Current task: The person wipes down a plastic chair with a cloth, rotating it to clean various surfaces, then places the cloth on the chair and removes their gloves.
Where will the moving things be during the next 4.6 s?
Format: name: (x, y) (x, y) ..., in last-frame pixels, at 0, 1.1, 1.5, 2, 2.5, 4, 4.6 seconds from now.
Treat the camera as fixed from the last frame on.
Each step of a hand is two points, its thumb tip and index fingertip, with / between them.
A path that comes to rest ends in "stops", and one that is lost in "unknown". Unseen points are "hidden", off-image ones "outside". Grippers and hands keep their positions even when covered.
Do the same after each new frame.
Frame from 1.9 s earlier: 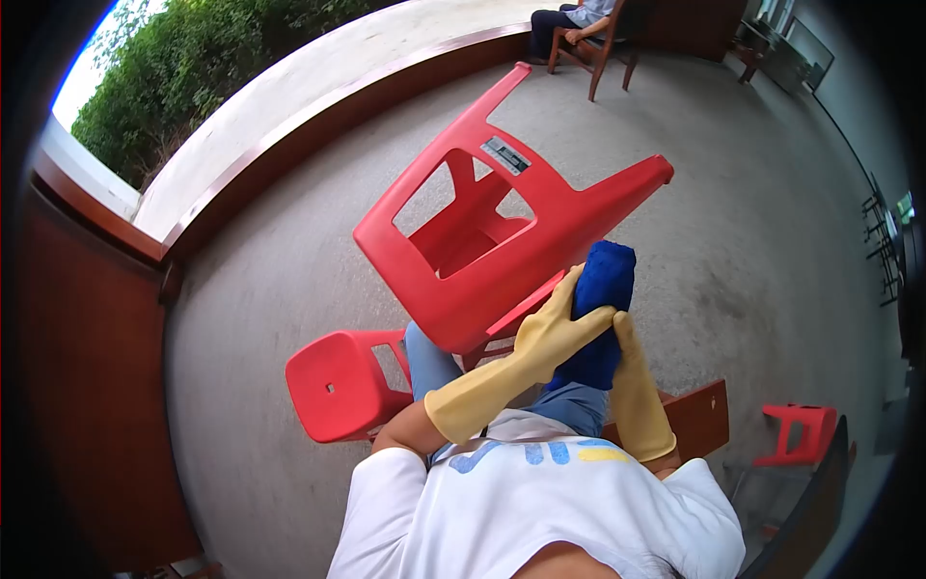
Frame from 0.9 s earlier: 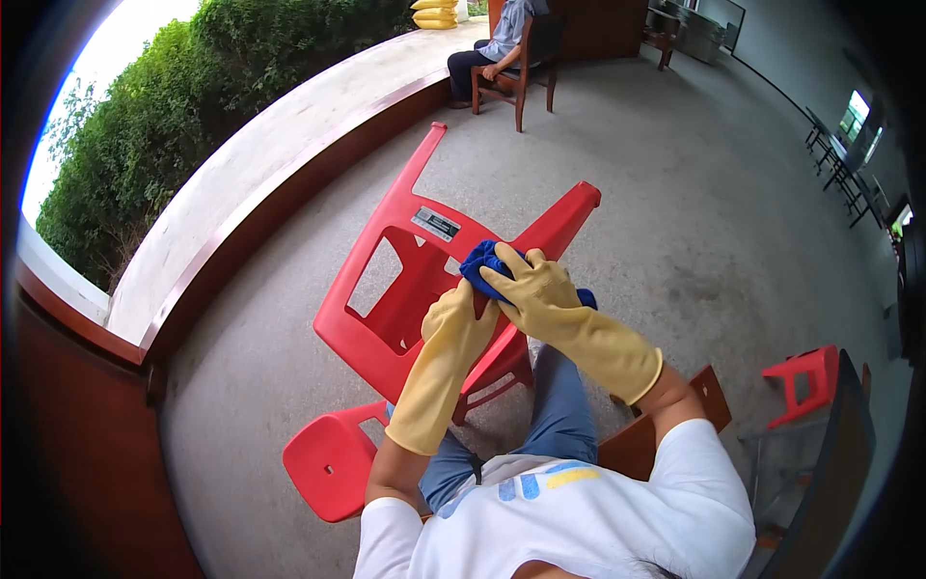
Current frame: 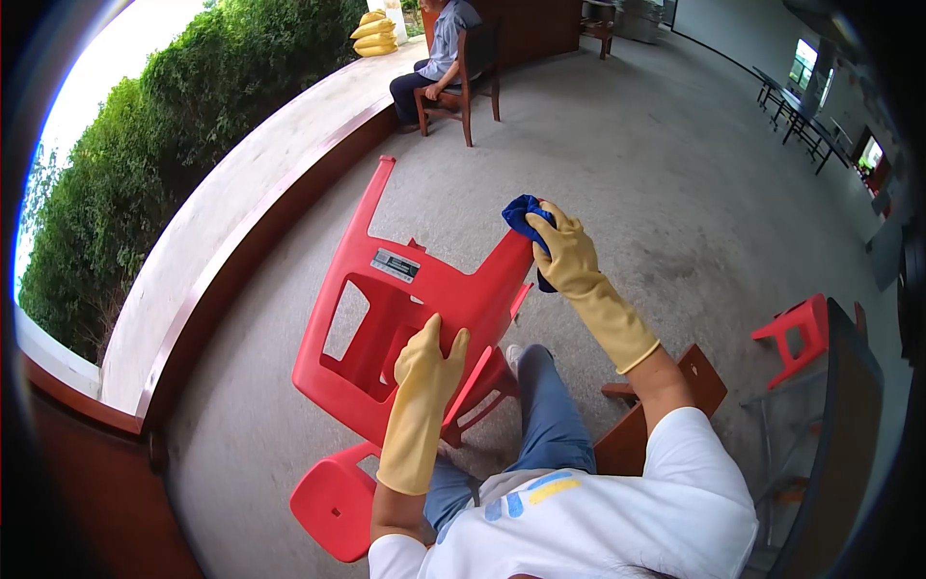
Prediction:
blue cloth: (527, 221) (570, 255) (552, 251) (555, 236) (547, 289) (484, 370) (491, 385)
left hand: (464, 335)/(431, 319) (461, 333)/(427, 316) (462, 332)/(430, 319) (462, 333)/(430, 319) (462, 330)/(429, 316) (470, 388)/(478, 330) (492, 364)/(495, 342)
right hand: (538, 243)/(531, 215) (565, 254)/(570, 218) (550, 245)/(549, 216) (559, 244)/(542, 212) (535, 278)/(532, 238) (566, 390)/(546, 381) (540, 425)/(539, 413)

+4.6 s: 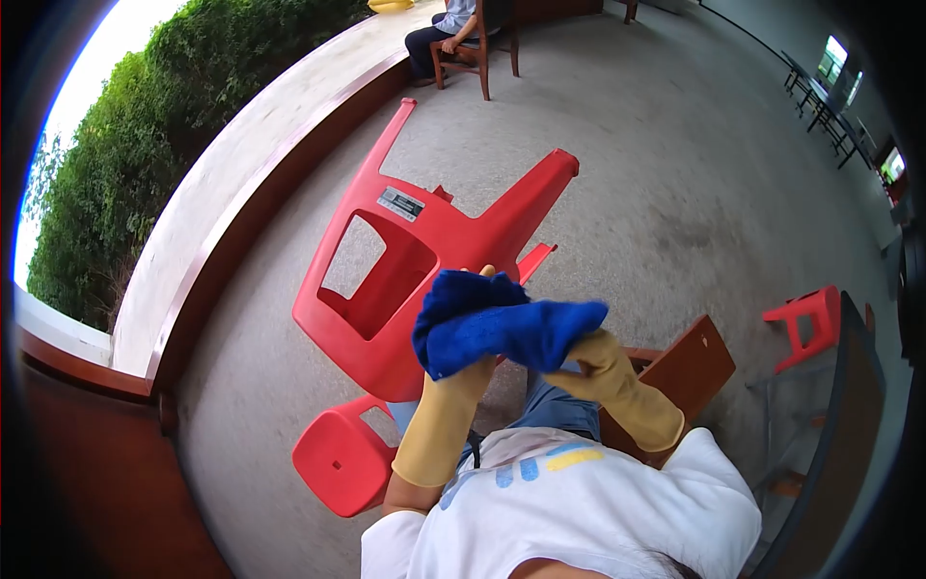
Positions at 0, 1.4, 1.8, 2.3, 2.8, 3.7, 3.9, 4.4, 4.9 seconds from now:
blue cloth: (495, 327) (529, 311) (552, 298) (580, 283) (598, 228) (566, 251) (587, 240) (584, 238) (569, 234)
left hand: (497, 305)/(501, 282) (467, 315)/(485, 300) (505, 320)/(502, 302) (550, 336)/(546, 292) (472, 280)/(434, 244) stops
right hand: (545, 374)/(544, 360) (627, 262)/(610, 264) (637, 292)/(591, 228) (580, 266)/(589, 228) (582, 210)/(579, 170) (563, 233)/(561, 179) (575, 213)/(576, 165) (571, 212)/(570, 167) (568, 214)/(557, 168)

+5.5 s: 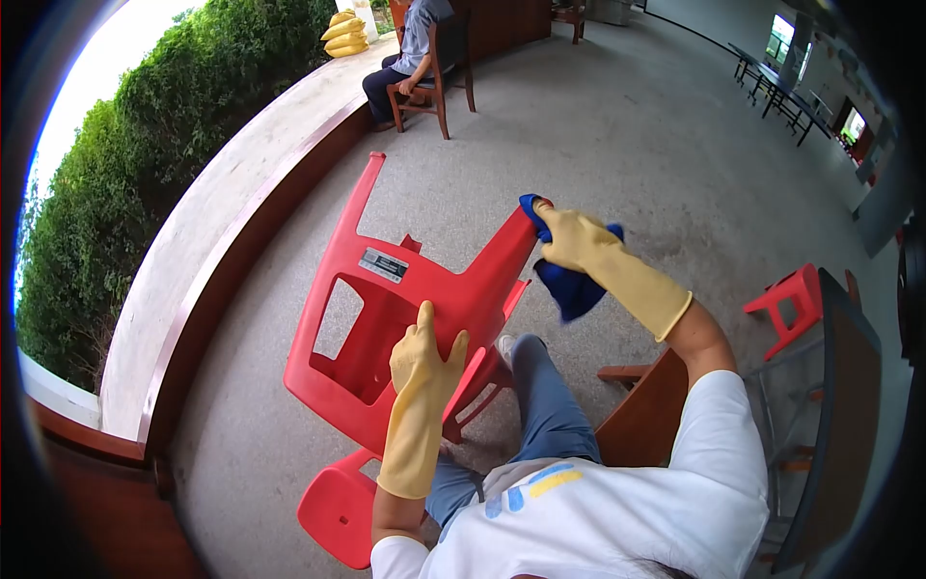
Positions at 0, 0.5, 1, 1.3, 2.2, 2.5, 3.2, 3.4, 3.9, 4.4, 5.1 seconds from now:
blue cloth: (569, 278) (535, 344) (565, 294) (560, 278) (549, 309) (537, 282) (556, 276) (554, 278) (568, 286) (542, 280) (512, 348)
right hand: (551, 243)/(539, 203) (513, 309)/(487, 269) (543, 260)/(529, 214) (549, 253)/(535, 211) (541, 266)/(532, 216) (536, 277)/(546, 218) (552, 257)/(552, 211) (554, 257)/(547, 212) (553, 256)/(551, 203) (540, 271)/(537, 216) (498, 334)/(467, 291)

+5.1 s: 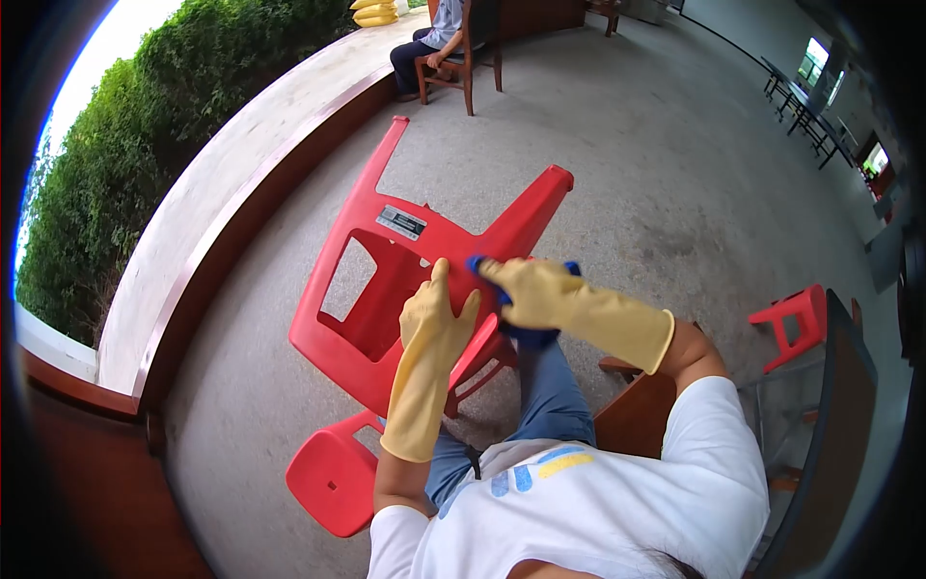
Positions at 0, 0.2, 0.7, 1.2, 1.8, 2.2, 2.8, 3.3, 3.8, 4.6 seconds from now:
red plastic stool with label: (414, 272) (411, 274) (410, 273) (407, 274) (405, 277) (403, 284) (385, 287) stops
blue cloth: (524, 318) (539, 322) (550, 299) (552, 269) (549, 236) (514, 343) (493, 291) (479, 290) stops
left hand: (475, 298)/(440, 262) (475, 302)/(440, 266) (475, 298)/(439, 263) (474, 300)/(439, 265) (458, 316)/(422, 281) (453, 334)/(419, 315) (454, 332)/(420, 320) stops
right hand: (511, 302)/(483, 256) (523, 278)/(498, 234) (535, 258)/(521, 210) (535, 253)/(523, 207) (552, 236)/(544, 189) (491, 311)/(457, 275) (472, 271)/(439, 251) (453, 260)/(428, 243) (445, 260)/(418, 242) (448, 264)/(425, 249)

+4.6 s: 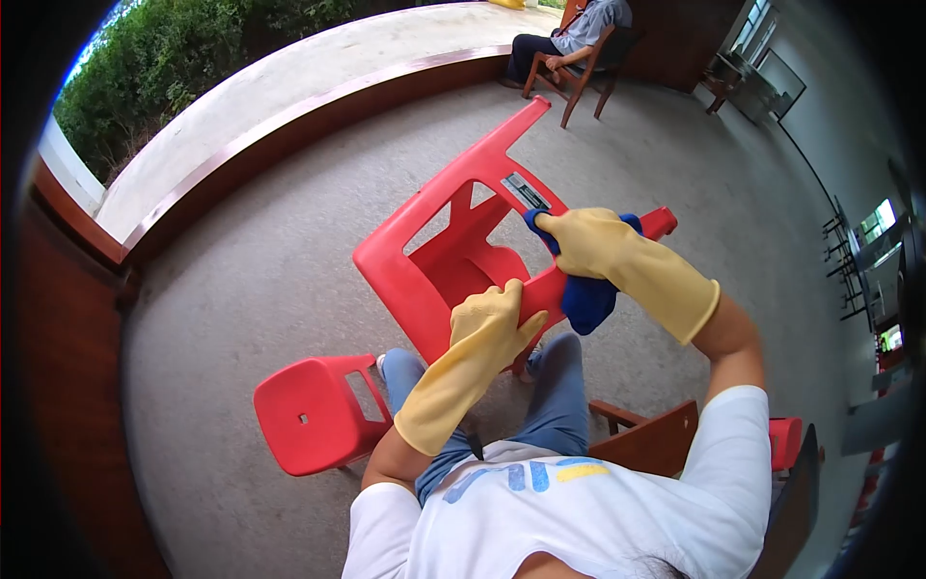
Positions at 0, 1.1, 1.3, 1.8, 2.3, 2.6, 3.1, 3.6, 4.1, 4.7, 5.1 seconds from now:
blue cloth: (584, 289) (580, 281) (560, 265) (605, 303) (612, 346) (609, 332) (611, 307) (580, 255) (568, 249) (592, 342) (600, 258)
left hand: (538, 319)/(512, 296) (540, 319)/(511, 297) (539, 321)/(511, 296) (540, 319)/(512, 291) (541, 320)/(514, 291) (539, 320)/(513, 292) (540, 319)/(511, 294) (539, 319)/(510, 297) (539, 321)/(511, 300) (546, 313)/(518, 282) (551, 293)/(536, 255)
right hand: (568, 253)/(546, 230) (555, 233)/(531, 211) (533, 206)/(510, 186) (604, 290)/(574, 248) (640, 315)/(599, 263) (629, 300)/(605, 249) (609, 268)/(590, 233) (551, 201)/(530, 176) (533, 188)/(520, 171) (588, 308)/(570, 263) (612, 269)/(608, 224)

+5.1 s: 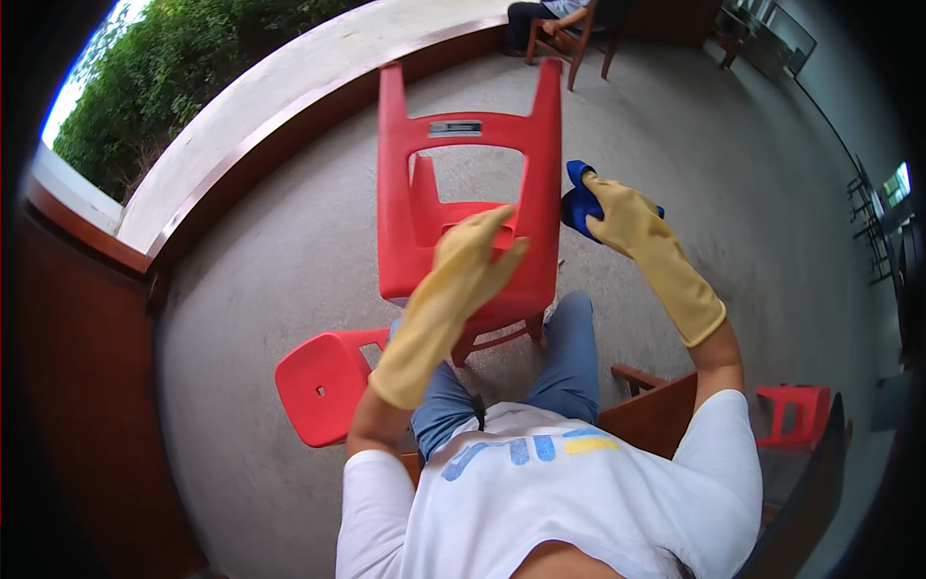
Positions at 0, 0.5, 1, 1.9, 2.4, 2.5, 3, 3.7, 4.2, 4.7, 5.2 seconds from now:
red plastic stool with label: (469, 210) (483, 199) (491, 193) (478, 194) (474, 194) (473, 194) (472, 195) (471, 192) stops
blue cloth: (582, 207) (557, 326) (564, 310) (586, 265) (589, 258) (583, 258) (605, 258) (560, 269) (597, 263) (552, 271) (557, 272)
left hand: (521, 243)/(506, 208) (470, 244)/(470, 233) (490, 241)/(502, 217) (484, 251)/(493, 225) (481, 251)/(491, 223) (482, 252)/(493, 223) (479, 251)/(491, 226) (461, 232)/(469, 227) stops
right hand: (595, 216)/(588, 171) (563, 308)/(557, 258) (577, 275)/(574, 229) (586, 250)/(537, 236) (586, 247)/(538, 234) (573, 251)/(526, 238) (607, 250)/(559, 235) (559, 266)/(517, 245) (605, 263)/(557, 247) (565, 273)/(534, 260) (562, 271)/(527, 259)

